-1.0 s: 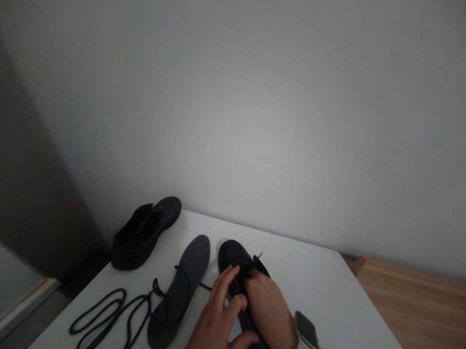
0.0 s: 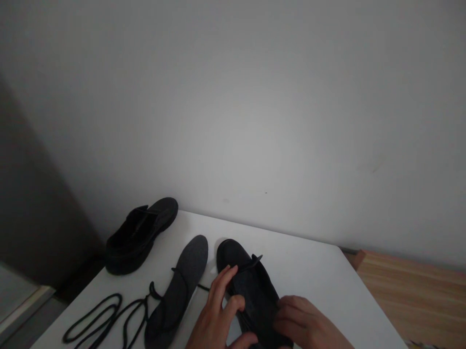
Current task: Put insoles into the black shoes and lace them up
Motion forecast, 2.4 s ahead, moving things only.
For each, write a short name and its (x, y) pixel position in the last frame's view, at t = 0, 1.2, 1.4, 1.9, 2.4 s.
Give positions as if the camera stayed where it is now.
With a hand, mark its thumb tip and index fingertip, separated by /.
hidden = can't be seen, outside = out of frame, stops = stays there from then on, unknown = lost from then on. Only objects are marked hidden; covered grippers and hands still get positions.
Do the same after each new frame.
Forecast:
black shoelace: (143, 302) (143, 302) (143, 302) (141, 302) (161, 289)
left hand: (243, 329)/(242, 314) (240, 330)/(244, 312) (243, 325)/(249, 302) (192, 314)/(187, 295) (169, 302)/(172, 303)
right hand: outside/(268, 340) outside/(263, 344) outside/(254, 343) (247, 331)/(239, 306) (177, 341)/(173, 319)

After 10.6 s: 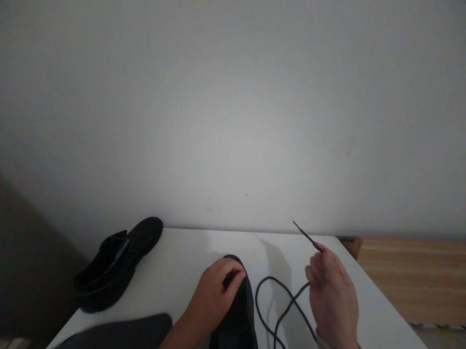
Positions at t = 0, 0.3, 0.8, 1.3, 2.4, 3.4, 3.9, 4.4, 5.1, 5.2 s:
black shoe: (239, 310) (238, 314) (241, 319) stops
black shoelace: (280, 305) (271, 305) (268, 322) (266, 319) (267, 322) stops
left hand: (243, 273)/(246, 282) (241, 283)/(244, 298) (239, 297)/(248, 292) (237, 296)/(253, 295) (239, 291)/(250, 294) (239, 291)/(251, 294) (238, 293)/(249, 291) (240, 292)/(247, 295) stops
right hand: (318, 250)/(309, 247) (290, 249)/(285, 251) (244, 282)/(246, 283) (260, 273)/(256, 268) (248, 284)/(248, 287) (258, 274)/(251, 273) (251, 289)/(248, 292) (251, 294)/(255, 297) stops

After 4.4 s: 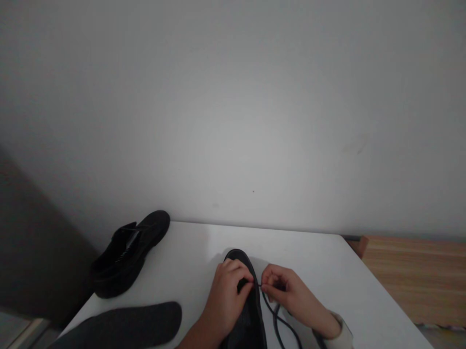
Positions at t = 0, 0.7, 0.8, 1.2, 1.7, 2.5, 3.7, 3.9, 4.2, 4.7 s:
black shoelace: (275, 314) (276, 315) (276, 315) (276, 314) (276, 315) (275, 314) (284, 279) stops
left hand: (248, 283)/(255, 286) (250, 284)/(257, 286) (250, 284)/(257, 287) (256, 279)/(258, 288) (252, 282)/(258, 289) (250, 282)/(256, 289) (234, 270)/(235, 277) (236, 274)/(234, 276) (240, 280)/(229, 273) (224, 286)/(227, 273)
right hand: (260, 286)/(263, 289) (260, 287)/(265, 290) (260, 287)/(265, 290) (260, 288)/(265, 290) (260, 287)/(265, 289) (258, 285)/(261, 287) (240, 285)/(237, 271) (240, 278)/(238, 285) (240, 278)/(238, 284) (241, 276)/(235, 271)

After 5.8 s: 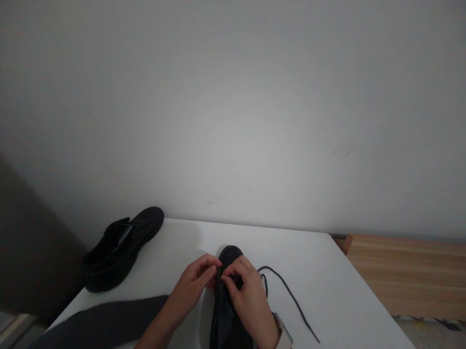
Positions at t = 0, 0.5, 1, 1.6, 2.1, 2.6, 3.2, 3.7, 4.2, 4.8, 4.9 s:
black shoe: (228, 304) (228, 304) (227, 304) (228, 304) (228, 302) (228, 303) (228, 301) (229, 298) (234, 297) stops
black shoelace: (272, 271) (271, 271) (271, 271) (270, 270) (271, 270) (270, 270) (259, 268) (213, 272) (212, 274) (228, 278) (227, 278)
left hand: (220, 267)/(222, 269) (220, 276)/(217, 277) (219, 275)/(216, 277) (220, 273)/(216, 272) (207, 260)/(206, 260) (221, 264)/(212, 281) (173, 239)/(172, 256) (129, 238)/(130, 255) (111, 251)/(112, 258) (100, 267)/(100, 289) (94, 267)/(89, 294)
right hand: (227, 277)/(222, 281) (229, 275)/(218, 278) (229, 276)/(220, 268) (234, 277)/(221, 268) (233, 277)/(222, 269) (232, 274)/(222, 271) (233, 275)/(223, 272) (233, 274)/(223, 272) (252, 266)/(243, 260) (261, 304)/(252, 296) (267, 320)/(257, 304)

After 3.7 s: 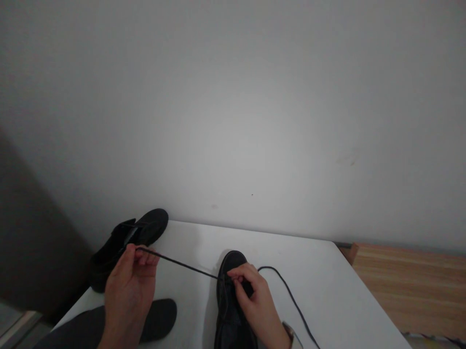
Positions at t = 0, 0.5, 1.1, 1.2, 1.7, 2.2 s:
black shoelace: (217, 277) (216, 279) (232, 284) (231, 284) (232, 288) (222, 318)
left hand: (137, 240)/(137, 257) (119, 253)/(120, 260) (111, 269)/(110, 291) (106, 269)/(99, 296) (70, 260)/(71, 283) (54, 248)/(19, 306)
right hand: (237, 281)/(227, 278) (256, 273)/(246, 266) (264, 312)/(255, 304) (270, 329)/(260, 312) unknown

